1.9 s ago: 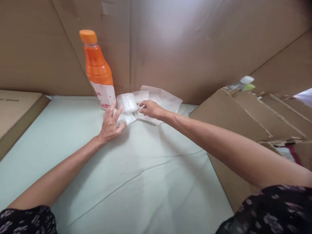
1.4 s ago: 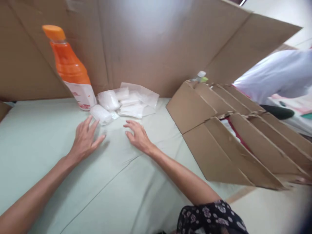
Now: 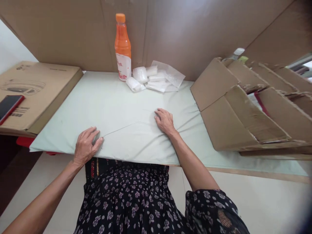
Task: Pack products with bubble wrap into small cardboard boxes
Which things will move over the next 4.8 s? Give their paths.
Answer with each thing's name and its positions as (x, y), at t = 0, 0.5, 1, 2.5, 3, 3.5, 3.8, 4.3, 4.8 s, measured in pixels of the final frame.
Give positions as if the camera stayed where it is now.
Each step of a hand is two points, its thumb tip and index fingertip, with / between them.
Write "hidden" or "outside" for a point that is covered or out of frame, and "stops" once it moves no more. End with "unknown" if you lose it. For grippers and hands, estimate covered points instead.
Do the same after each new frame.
small cardboard box with snack pouches: (246, 122) (246, 122) (246, 122) (122, 104) (107, 97) (104, 93) (125, 76) (127, 72) (127, 72)
bubble wrap strip: (134, 84) (134, 84) (134, 84) (134, 84) (134, 84) (134, 84) (134, 84) (163, 95) (139, 113)
left hand: (101, 138)/(100, 133) (100, 139)/(100, 133) (99, 139)/(99, 135) (110, 120)/(106, 117) (103, 115)/(100, 120) (103, 114)/(98, 113) (117, 94)/(110, 93) (115, 100)/(109, 93) (129, 113)/(125, 106)
right hand: (155, 117)/(154, 113) (155, 117)/(153, 113) (155, 118)/(152, 114) (148, 100)/(142, 100) (141, 90)/(139, 91) (147, 106)/(144, 95) (141, 94)/(142, 86) (160, 97)/(160, 89) (147, 101)/(145, 109)

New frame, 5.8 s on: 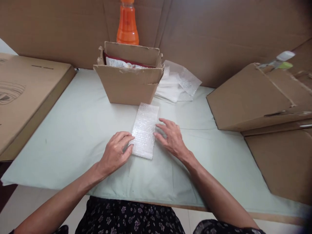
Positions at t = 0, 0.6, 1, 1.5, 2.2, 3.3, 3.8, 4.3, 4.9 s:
bubble wrap strip: (145, 131) (141, 154) (139, 145) (141, 136) (132, 140) (130, 154) (145, 128) (124, 71) (111, 87)
left hand: (130, 145)/(135, 140) (120, 186)/(138, 178) (126, 173)/(133, 171) (133, 146)/(133, 129) (125, 161)/(128, 152) (125, 156)/(121, 141) (120, 91)/(120, 67) (115, 85)/(123, 84) (113, 94)/(104, 78)
right hand: (155, 132)/(155, 126) (147, 178)/(139, 167) (155, 159)/(148, 148) (141, 165)/(138, 159) (143, 160)/(136, 157) (138, 155)/(135, 150) (151, 132)/(151, 135) (133, 73)/(134, 73) (160, 88)/(160, 82)

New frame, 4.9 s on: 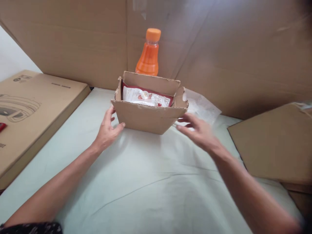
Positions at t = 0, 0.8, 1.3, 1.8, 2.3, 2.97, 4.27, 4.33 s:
small cardboard box with snack pouches: (149, 105) (114, 129) (54, 85) (55, 78) (56, 73) stops
small cardboard box with white carton: (273, 143) (273, 143) (273, 143) (273, 143) (273, 143) (285, 205) (144, 125) (144, 126)
bubble wrap strip: (123, 115) (101, 138) hidden hidden hidden hidden hidden hidden
bubble wrap strip: hidden (161, 103) (161, 103) (161, 103) (161, 103) (161, 103) (180, 95) (195, 104)
left hand: (124, 122)/(116, 104) (87, 178)/(58, 154) (46, 127)/outside unknown
right hand: (178, 121)/(177, 113) (133, 143)/(134, 130) (71, 98)/(80, 79) (102, 126)/(97, 122) (169, 147)/(165, 140) (299, 231)/(280, 222) (194, 101)/(190, 101) (206, 111)/(203, 109)

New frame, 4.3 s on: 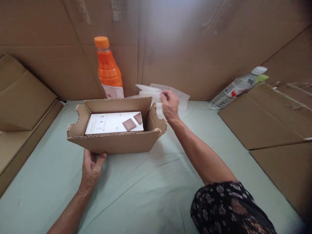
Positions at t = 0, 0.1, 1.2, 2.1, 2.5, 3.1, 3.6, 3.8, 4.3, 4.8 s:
small cardboard box with white carton: (117, 127) (117, 128) (114, 113) stops
bubble wrap strip: (150, 92) (164, 97) (163, 135) (144, 172) (139, 165) (139, 171) (140, 171) (139, 167) (140, 164) (142, 173)
left hand: (105, 152)/(97, 143) (106, 152)/(98, 143) (101, 149)/(91, 137) (128, 215)/(141, 212) outside outside (132, 206)/(139, 201) (130, 210)/(138, 204) (126, 211)/(130, 199) (128, 227)/(135, 219)
right hand: (159, 95)/(157, 96) (171, 101)/(169, 101) (163, 138)/(162, 131) (147, 158)/(147, 157) (143, 140)/(142, 138) (142, 139)/(142, 135) (160, 229)/(147, 225) (152, 232)/(144, 226) (152, 208)/(152, 192) (152, 222)/(146, 217)

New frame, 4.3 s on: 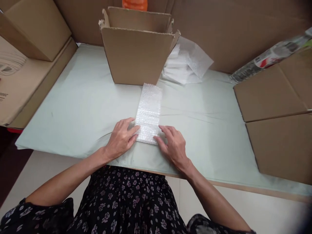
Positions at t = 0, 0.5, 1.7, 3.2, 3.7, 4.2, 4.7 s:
small cardboard box with white carton: (137, 49) (137, 49) (137, 49) (137, 49) (142, 47) (144, 45) (145, 45)
bubble wrap strip: (148, 114) (149, 119) (146, 126) (147, 133) (206, 6) (174, 27) (169, 40)
left hand: (136, 133)/(140, 128) (137, 139)/(143, 136) (137, 136)/(142, 130) (138, 138)/(146, 134) (121, 41)/(130, 32) (118, 46)/(130, 42) (119, 40)/(130, 39)
right hand: (155, 136)/(157, 128) (154, 141)/(149, 140) (153, 142)/(151, 133) (148, 133)/(146, 118) outside (178, 4)/(180, 1) (169, 34)/(165, 31)

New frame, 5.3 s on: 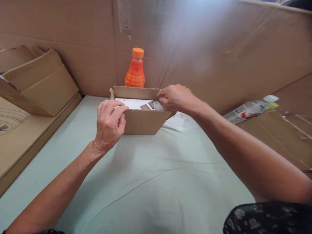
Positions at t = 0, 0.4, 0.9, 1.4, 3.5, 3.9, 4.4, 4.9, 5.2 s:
small cardboard box with white carton: (140, 112) (136, 112) (125, 139) outside (37, 125) stops
small cardboard box with tissue packs: (275, 133) (275, 133) (275, 133) hidden (289, 203) (202, 184) (132, 134) (134, 132) (130, 132)
folded bubble wrap piece: hidden hidden (163, 105) (163, 105) (163, 105) (163, 105) (163, 105) (171, 101) (185, 143)
left hand: (121, 115)/(129, 109) (120, 123)/(116, 113) (102, 179)/(95, 162) outside (117, 188)/(119, 176) (138, 193)/(130, 167) (124, 155)/(115, 147) stops
right hand: (164, 100)/(161, 104) (159, 124)/(158, 117) (151, 146)/(149, 138) (33, 121)/(23, 104) (260, 170)/(246, 166) (245, 185)/(226, 171) (191, 158)/(172, 147) (174, 104)/(173, 104) (197, 161)/(195, 159)

